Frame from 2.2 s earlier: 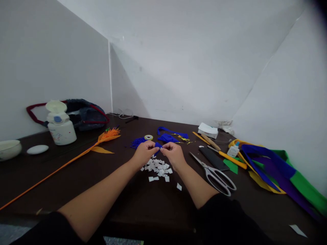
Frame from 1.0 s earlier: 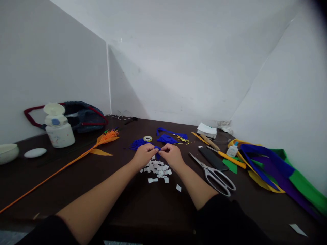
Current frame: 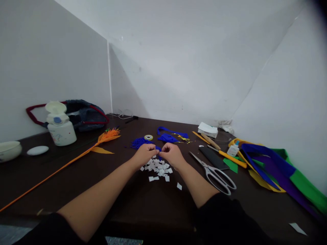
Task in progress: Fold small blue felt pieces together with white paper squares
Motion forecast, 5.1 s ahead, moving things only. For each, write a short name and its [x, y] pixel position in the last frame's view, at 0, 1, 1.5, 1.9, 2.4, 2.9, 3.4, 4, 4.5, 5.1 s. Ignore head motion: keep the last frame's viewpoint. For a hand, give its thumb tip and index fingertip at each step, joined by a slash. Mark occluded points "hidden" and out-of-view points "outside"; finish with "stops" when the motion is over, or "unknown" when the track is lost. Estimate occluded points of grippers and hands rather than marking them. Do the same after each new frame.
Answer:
left hand: [159, 151]/[156, 156] [158, 146]/[153, 152] [158, 150]/[159, 151] [160, 152]/[161, 151] [158, 146]/[157, 149] [156, 144]/[154, 146] [156, 146]/[157, 141] [157, 151]/[157, 154] [159, 150]/[158, 155] [156, 154]/[156, 156]
right hand: [160, 153]/[163, 153] [160, 149]/[158, 147] [162, 150]/[160, 150] [163, 151]/[163, 150] [160, 150]/[160, 144] [163, 148]/[162, 144] [161, 150]/[158, 149] [160, 152]/[158, 152] [161, 153]/[158, 153] [160, 155]/[158, 157]

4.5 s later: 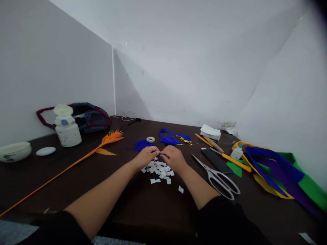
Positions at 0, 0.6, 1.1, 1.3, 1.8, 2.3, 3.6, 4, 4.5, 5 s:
right hand: [162, 155]/[160, 155] [161, 157]/[159, 159] [162, 154]/[160, 155] [162, 155]/[160, 156] [161, 154]/[161, 154] [163, 155]/[162, 155] [163, 156]/[161, 156] [167, 148]/[165, 148] [162, 149]/[160, 151] [163, 148]/[167, 154]

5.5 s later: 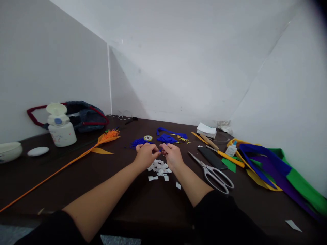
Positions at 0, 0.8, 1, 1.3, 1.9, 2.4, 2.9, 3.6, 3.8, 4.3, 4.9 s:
left hand: [160, 153]/[158, 154] [161, 152]/[160, 154] [161, 151]/[159, 154] [162, 152]/[160, 157] [162, 152]/[160, 158] [161, 153]/[161, 158] [162, 154]/[160, 157] [161, 160]/[156, 159] [160, 153]/[157, 155] [163, 157]/[158, 158] [163, 152]/[162, 157]
right hand: [163, 145]/[163, 148] [167, 141]/[163, 146] [163, 145]/[163, 148] [162, 145]/[167, 150] [162, 146]/[167, 151] [163, 147]/[166, 150] [163, 144]/[169, 151] [163, 145]/[167, 151] [164, 145]/[169, 150] [161, 146]/[166, 152] [161, 146]/[165, 151]

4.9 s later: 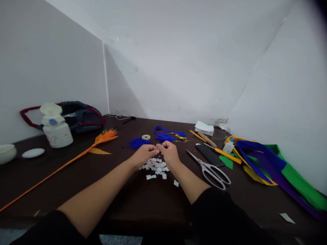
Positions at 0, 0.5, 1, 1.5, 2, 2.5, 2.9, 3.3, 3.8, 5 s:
left hand: [160, 151]/[159, 155] [161, 157]/[157, 155] [160, 154]/[156, 156] [160, 155]/[154, 155] [160, 153]/[154, 154] [161, 155]/[156, 155] [160, 153]/[155, 154] [160, 154]/[156, 156] [160, 154]/[155, 156] [158, 154]/[151, 155]
right hand: [158, 145]/[163, 150] [158, 146]/[161, 150] [158, 146]/[161, 150] [163, 141]/[164, 147] [160, 146]/[157, 144] [158, 145]/[164, 150] [165, 139]/[162, 147] [159, 147]/[160, 150] [159, 143]/[164, 148] [158, 144]/[164, 150]

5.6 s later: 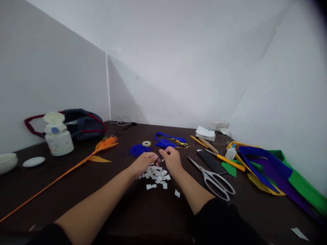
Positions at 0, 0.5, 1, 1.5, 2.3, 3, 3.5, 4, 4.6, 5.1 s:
small blue felt piece rolled into a petal: hidden hidden hidden [159, 159] [158, 159] [159, 158] [156, 155] [156, 157] [143, 148] hidden
left hand: [159, 156]/[160, 162] [160, 160]/[155, 163] [156, 155]/[156, 160] [160, 160]/[156, 164] [159, 159]/[156, 164] [160, 159]/[160, 161] [156, 156]/[156, 159] [156, 159]/[156, 162] [144, 148]/[142, 151] [130, 148]/[130, 144]
right hand: [161, 150]/[167, 156] [160, 150]/[165, 157] [161, 150]/[166, 156] [167, 147]/[170, 154] [167, 152]/[164, 152] [165, 153]/[163, 152] [160, 156]/[158, 156] [160, 157]/[159, 160] [174, 152]/[171, 153] [173, 154]/[171, 155]

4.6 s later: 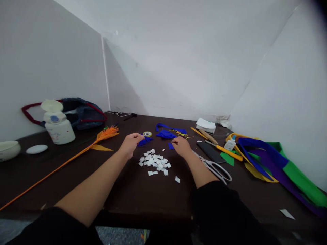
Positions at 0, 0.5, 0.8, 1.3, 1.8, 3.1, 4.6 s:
small flat blue felt piece: [171, 146] [170, 146] [171, 146] [170, 139] [156, 145] stops
left hand: [145, 138]/[143, 141] [131, 139]/[131, 134] [135, 146]/[136, 146] [153, 142]/[153, 146] stops
right hand: [174, 143]/[172, 144] [173, 145]/[171, 145] [176, 147]/[174, 145] [171, 140]/[169, 140] [160, 146]/[159, 137] [162, 150]/[162, 150] [164, 150]/[163, 147]

